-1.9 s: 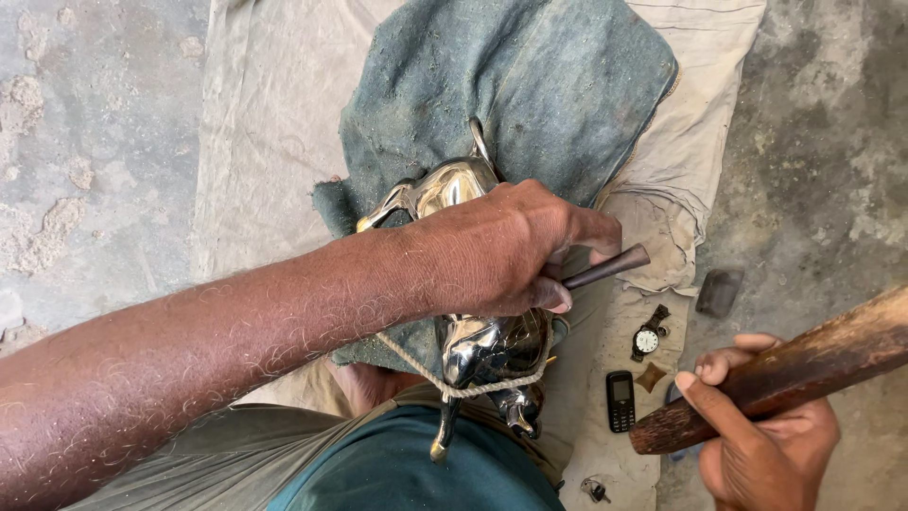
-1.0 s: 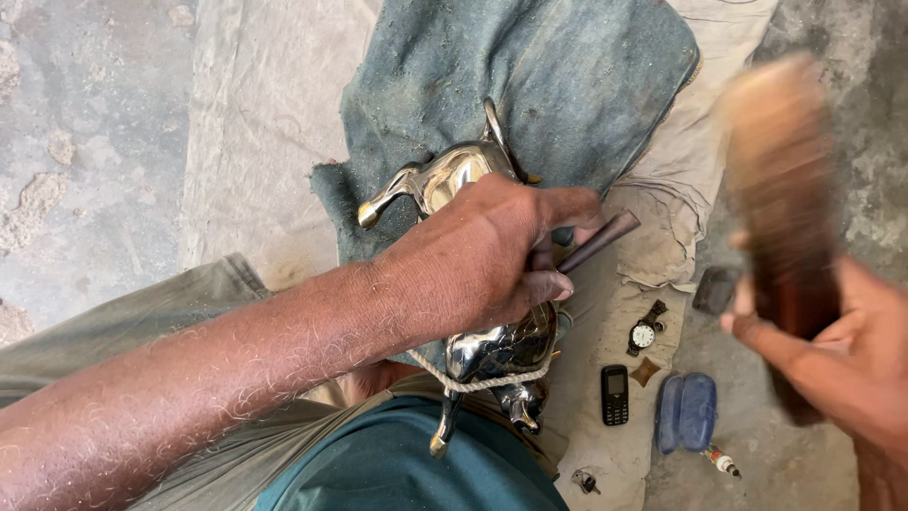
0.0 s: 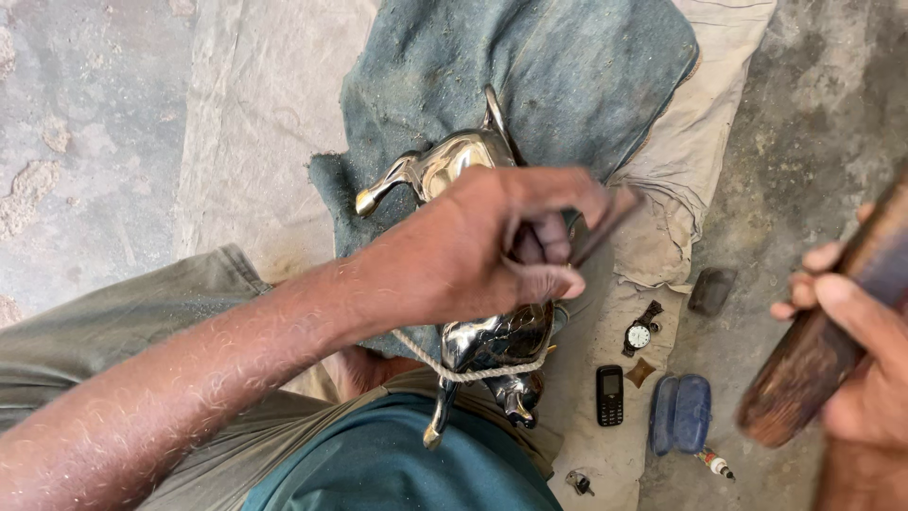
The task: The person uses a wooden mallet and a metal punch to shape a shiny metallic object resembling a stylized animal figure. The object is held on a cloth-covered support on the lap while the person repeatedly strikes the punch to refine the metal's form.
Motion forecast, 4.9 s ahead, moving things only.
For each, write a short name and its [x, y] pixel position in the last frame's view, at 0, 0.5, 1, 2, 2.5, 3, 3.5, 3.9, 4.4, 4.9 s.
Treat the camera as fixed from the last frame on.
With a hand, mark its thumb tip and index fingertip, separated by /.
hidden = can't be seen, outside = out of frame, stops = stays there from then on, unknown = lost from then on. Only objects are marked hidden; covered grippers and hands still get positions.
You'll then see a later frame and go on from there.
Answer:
wooden mallet: [847, 312] [688, 383] [660, 418] [784, 428] [762, 457] [743, 411] [865, 326] [907, 255] [780, 190] outside
metal punch: [603, 230] [628, 298] [627, 324] [635, 294] [629, 332] [630, 319] [624, 273] [610, 249] [552, 217] [527, 216]
left hand: [584, 283]/[601, 246] [584, 304]/[652, 277] [595, 303]/[612, 316] [571, 317]/[619, 288] [565, 339]/[655, 338] [593, 336]/[667, 297] [570, 304]/[629, 241] [565, 293]/[611, 227] [542, 283]/[548, 209] [529, 283]/[514, 237]
right hand: [826, 297]/[846, 255] [624, 423]/[645, 389] [607, 447]/[623, 433] [677, 447]/[719, 419] [640, 448]/[675, 442] [667, 448]/[695, 438] [757, 403]/[795, 367] [816, 354]/[848, 348] [794, 277]/[792, 195] [797, 176]/[792, 95]

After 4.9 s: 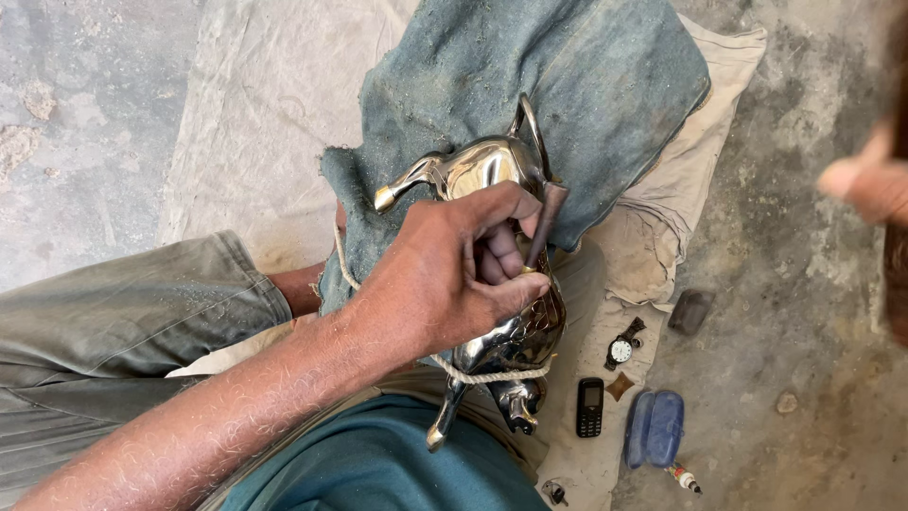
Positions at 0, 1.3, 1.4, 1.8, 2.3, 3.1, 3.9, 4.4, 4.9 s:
wooden mallet: [898, 199] [769, 444] [687, 437] [771, 482] [823, 454] [869, 439] [892, 174] [805, 191] [885, 390]
metal punch: [543, 226] [639, 332] [636, 345] [631, 365] [632, 290] [624, 314] [569, 240] [558, 236] [633, 297]
left hand: [541, 290]/[529, 245] [615, 321]/[659, 324] [581, 337]/[670, 331] [571, 369]/[647, 379] [571, 331]/[627, 294] [567, 335]/[642, 293] [546, 301]/[563, 226] [555, 298]/[569, 215] [586, 342]/[652, 276]
right hand: [783, 208]/[784, 133] [640, 473]/[670, 454] [629, 472]/[660, 455] [646, 468]/[679, 453] [692, 471]/[760, 452] [723, 462]/[746, 465] [827, 325]/[835, 292] [836, 317]/[835, 268] [752, 455]/[788, 420]

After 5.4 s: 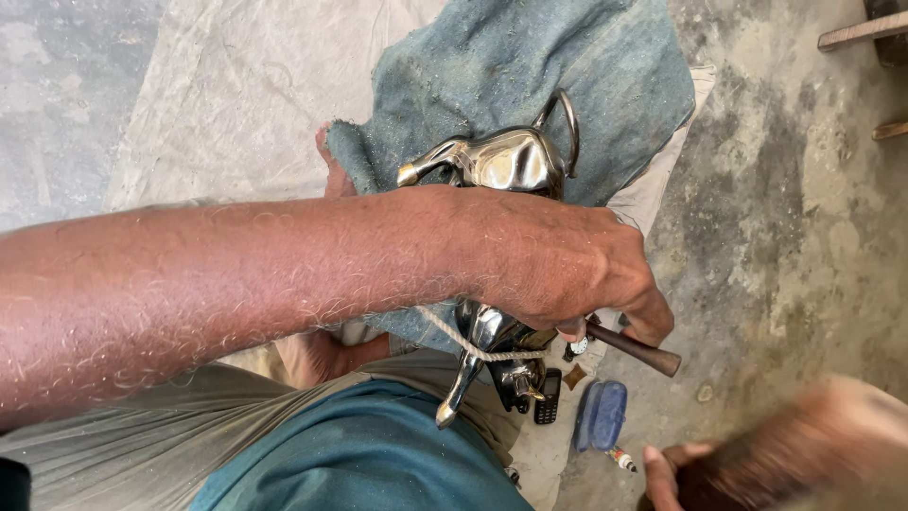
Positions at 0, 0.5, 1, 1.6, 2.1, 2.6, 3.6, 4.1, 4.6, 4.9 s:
wooden mallet: [787, 457] [836, 488] [847, 456] [875, 414] [883, 384] [820, 149] [853, 356] [858, 418] [860, 400] [748, 415]
metal punch: [631, 348] [624, 363] [631, 270] [627, 325] [616, 268] [571, 229] [626, 269] [630, 312] [625, 327] [613, 337]
left hand: [581, 330]/[662, 327] [571, 350]/[646, 362] [583, 310]/[655, 235] [570, 327]/[659, 304] [577, 307]/[631, 229] [552, 287]/[569, 226] [577, 311]/[627, 246] [582, 342]/[651, 295] [572, 346]/[644, 309] [563, 351]/[637, 326]
right hand: [651, 447]/[670, 449] [691, 455]/[711, 455] [718, 443]/[744, 436] [761, 436]/[788, 416] [797, 386]/[837, 356] [796, 290]/[799, 261] [739, 407]/[771, 406] [722, 428]/[759, 389] [735, 441]/[762, 438] [742, 437]/[764, 443]

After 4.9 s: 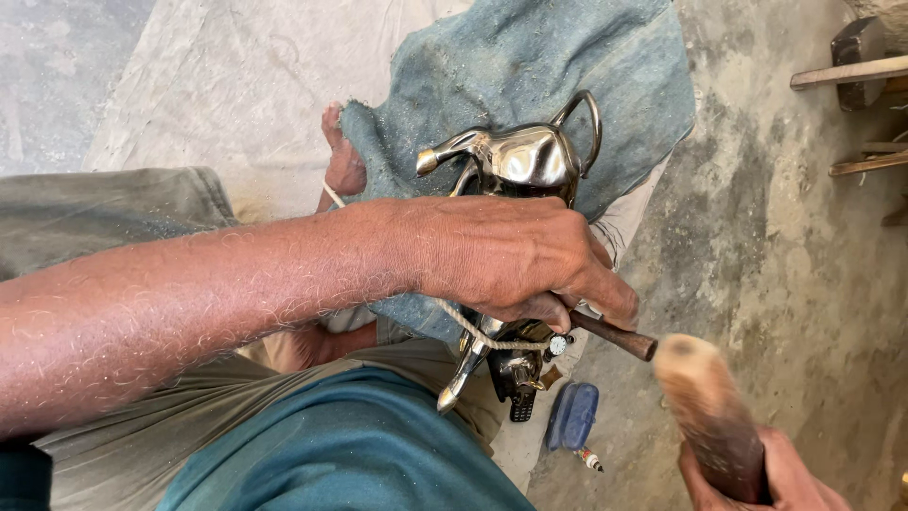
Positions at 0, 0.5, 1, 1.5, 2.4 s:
wooden mallet: [714, 419] [808, 472] [727, 400] [791, 420] [724, 234]
metal punch: [613, 334] [614, 309] [615, 310] [608, 298] [561, 234]
left hand: [563, 344]/[636, 324] [566, 329]/[621, 302] [561, 329]/[627, 296] [562, 324]/[623, 272] [544, 285]/[557, 228]
right hand: [707, 440]/[726, 445] [720, 441]/[745, 437] [671, 449]/[699, 424] [691, 416]/[707, 418] [735, 323]/[739, 280]

